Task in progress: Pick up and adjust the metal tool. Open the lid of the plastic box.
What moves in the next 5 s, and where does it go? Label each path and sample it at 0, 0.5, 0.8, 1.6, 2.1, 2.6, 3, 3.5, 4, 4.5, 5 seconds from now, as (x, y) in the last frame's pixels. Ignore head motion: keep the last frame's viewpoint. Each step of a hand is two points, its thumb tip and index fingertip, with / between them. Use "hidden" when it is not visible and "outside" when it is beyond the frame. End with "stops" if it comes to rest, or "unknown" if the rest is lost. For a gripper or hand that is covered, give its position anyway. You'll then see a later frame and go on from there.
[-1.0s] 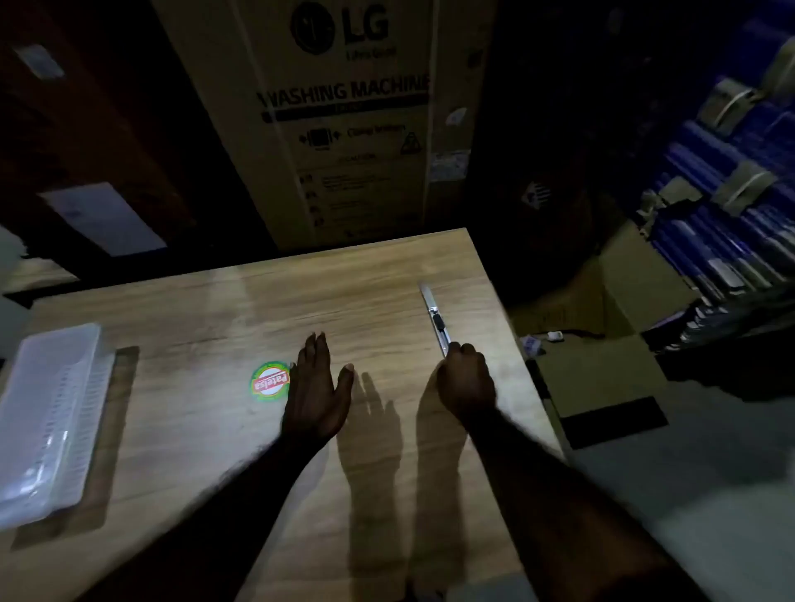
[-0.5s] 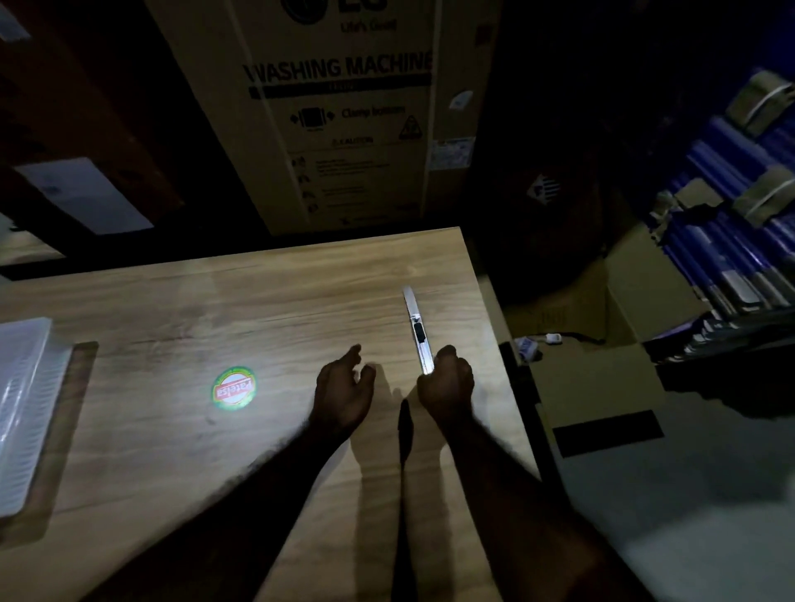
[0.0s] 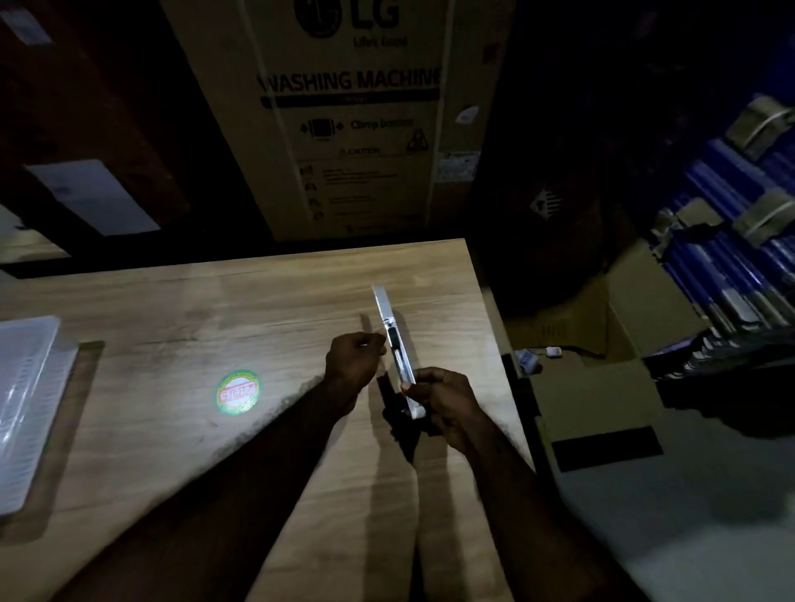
silver metal utility knife: (399, 354) (384, 362) (378, 364) (375, 369) (357, 365) (221, 370) (33, 432) outside (17, 453) (11, 448) (19, 417)
clear plastic box with hinged lid: (19, 407) (19, 407) (19, 407) (19, 407) (19, 407) (19, 407) (19, 407) (19, 407) (17, 412) (18, 410) outside
left hand: (386, 330)/(390, 345) (385, 362)/(385, 334) (375, 383)/(375, 341) (375, 369)/(374, 359) (358, 367)/(356, 357) (212, 365)/(219, 360) (13, 426)/(31, 420) outside outside outside outside
right hand: (403, 389)/(405, 385) (385, 389)/(384, 384) (378, 386)/(374, 382) (376, 393)/(369, 392) (362, 390)/(354, 389) (229, 400)/(227, 394) (58, 454)/(34, 452) outside (7, 479)/outside outside (7, 448)/(10, 447)

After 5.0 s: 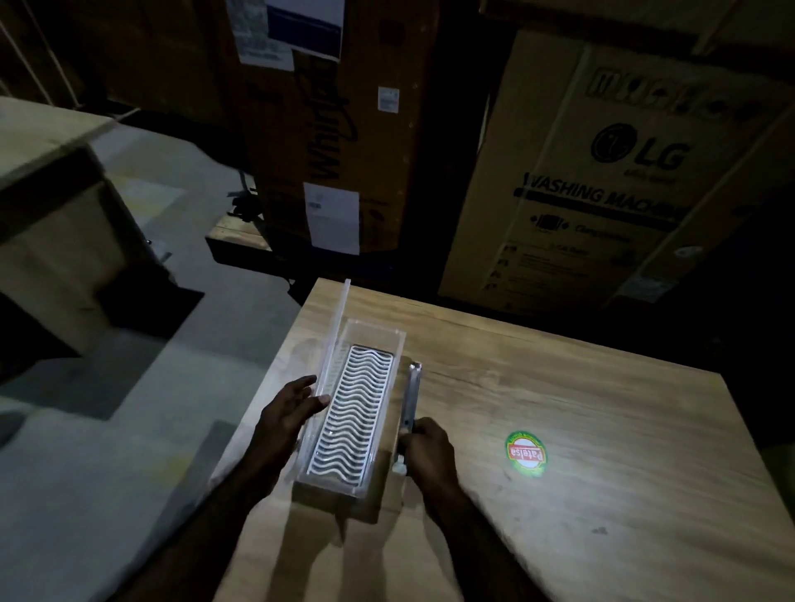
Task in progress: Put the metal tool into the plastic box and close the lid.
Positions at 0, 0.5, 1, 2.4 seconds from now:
silver metal utility knife: (407, 417) (352, 398) (362, 404) hidden
left hand: (331, 398)/(322, 378) (326, 399)/(320, 378) (332, 400)/(325, 381) (376, 452)/(350, 435)
right hand: (398, 442)/(394, 440) (357, 419)/(363, 401) (354, 423)/(352, 418) (383, 417)/(389, 388)

